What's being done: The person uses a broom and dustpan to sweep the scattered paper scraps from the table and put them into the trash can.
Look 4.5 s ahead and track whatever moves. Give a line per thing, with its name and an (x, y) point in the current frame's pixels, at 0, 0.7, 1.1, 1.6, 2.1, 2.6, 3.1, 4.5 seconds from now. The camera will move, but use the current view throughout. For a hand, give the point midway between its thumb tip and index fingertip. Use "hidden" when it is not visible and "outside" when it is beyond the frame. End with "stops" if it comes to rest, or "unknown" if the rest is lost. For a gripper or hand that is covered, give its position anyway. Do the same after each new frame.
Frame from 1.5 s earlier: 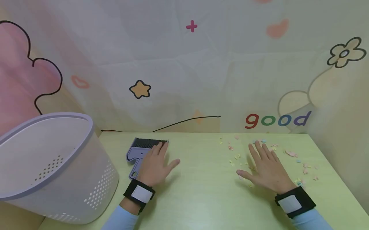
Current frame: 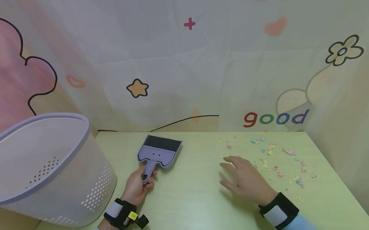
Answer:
purple plastic dustpan: (160, 151) (203, 175) (213, 188) (211, 192) (213, 196) (211, 195) (209, 185) (211, 187)
purple hand broom with black bristles: (159, 151) (202, 174) (213, 188) (219, 186) (229, 179) (236, 176) (265, 161) (276, 181)
pastel paper scraps: (259, 160) (259, 160) (259, 160) (259, 160) (259, 160) (259, 160) (259, 160) (242, 171)
left hand: (155, 163) (185, 179) (189, 190) (193, 196) (198, 202) (194, 195) (193, 185) (194, 185)
right hand: (220, 169) (182, 203) (185, 215) (191, 203) (228, 161) (238, 159) (268, 151) (276, 168)

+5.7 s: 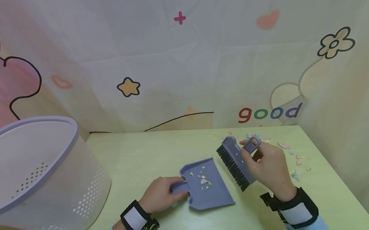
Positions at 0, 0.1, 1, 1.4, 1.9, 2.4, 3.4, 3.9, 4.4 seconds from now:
purple hand broom with black bristles: (238, 162) (243, 159) (240, 156) (226, 158) (239, 165) (240, 167) (257, 160) (263, 168) (257, 158)
right hand: (240, 145) (245, 142) (239, 145) (229, 156) (240, 154) (236, 157) (259, 143) (262, 151) (258, 147)

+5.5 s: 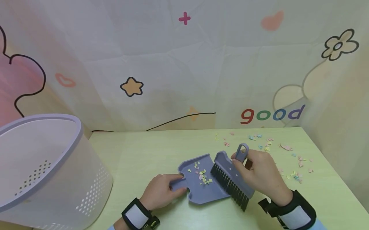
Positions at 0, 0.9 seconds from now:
purple hand broom with black bristles: (233, 178) (257, 179)
right hand: (233, 158) (261, 155)

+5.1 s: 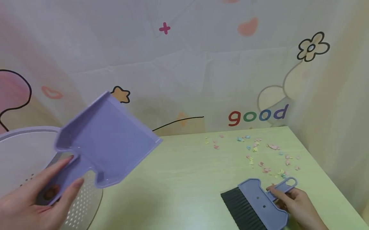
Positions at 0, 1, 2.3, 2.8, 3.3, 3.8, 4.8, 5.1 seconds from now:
purple hand broom with black bristles: hidden (255, 204) (218, 131) (214, 142) (219, 166) (227, 132) (213, 148) (225, 138)
pastel paper scraps: (231, 141) (231, 141) (231, 141) (231, 141) (231, 141) (231, 141) (219, 165) (220, 164)

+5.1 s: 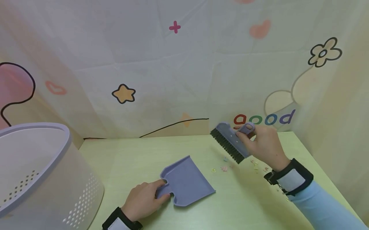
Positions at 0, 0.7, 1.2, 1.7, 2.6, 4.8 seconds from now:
purple hand broom with black bristles: (232, 141) (243, 153) (224, 162) (209, 167) (247, 173) (261, 206)
pastel paper scraps: (225, 167) (225, 167) (218, 169) (184, 180) (188, 180) hidden
right hand: (237, 134) (244, 138) (221, 148) (213, 149) (251, 154) (274, 186)

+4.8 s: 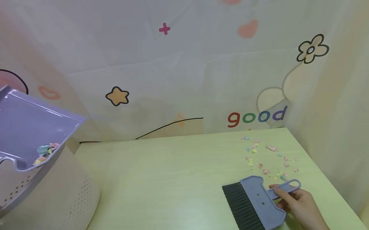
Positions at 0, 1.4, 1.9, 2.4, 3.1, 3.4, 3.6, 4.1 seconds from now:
purple plastic dustpan: hidden hidden hidden hidden (178, 173) (184, 179) (186, 179) (187, 180)
purple hand broom with black bristles: (256, 203) (256, 203) (256, 203) (255, 203) (255, 203) (255, 203) (256, 201) (269, 159)
right hand: (268, 183) (267, 183) (267, 183) (267, 183) (268, 183) (267, 183) (267, 180) (279, 144)

